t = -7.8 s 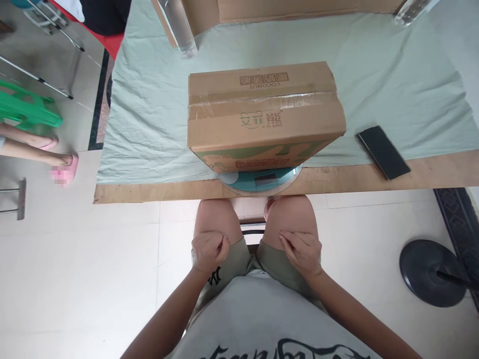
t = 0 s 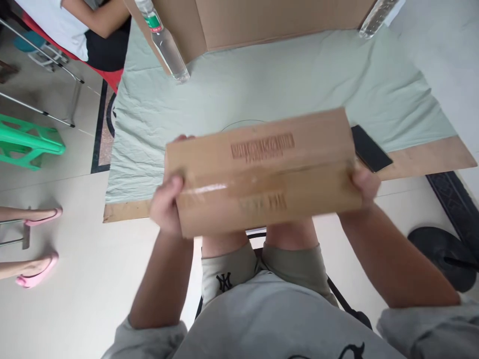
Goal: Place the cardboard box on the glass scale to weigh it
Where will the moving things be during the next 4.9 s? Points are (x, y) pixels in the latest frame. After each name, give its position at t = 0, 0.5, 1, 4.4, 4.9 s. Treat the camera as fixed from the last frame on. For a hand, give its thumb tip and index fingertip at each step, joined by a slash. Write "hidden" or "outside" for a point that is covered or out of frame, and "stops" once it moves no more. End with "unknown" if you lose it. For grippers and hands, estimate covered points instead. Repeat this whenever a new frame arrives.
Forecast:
taped brown cardboard box: (263, 174) (254, 127) (255, 126) (270, 258) (260, 125)
left hand: (184, 166)/(199, 148) (192, 110)/(206, 113) (179, 130)/(195, 130) (167, 283)/(180, 225) (190, 108)/(196, 95)

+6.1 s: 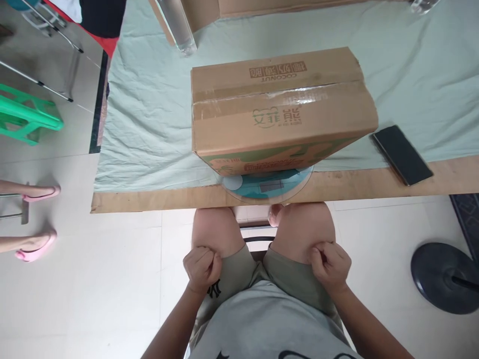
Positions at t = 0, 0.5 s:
left hand: (214, 249)/(209, 272) (207, 254)/(200, 278)

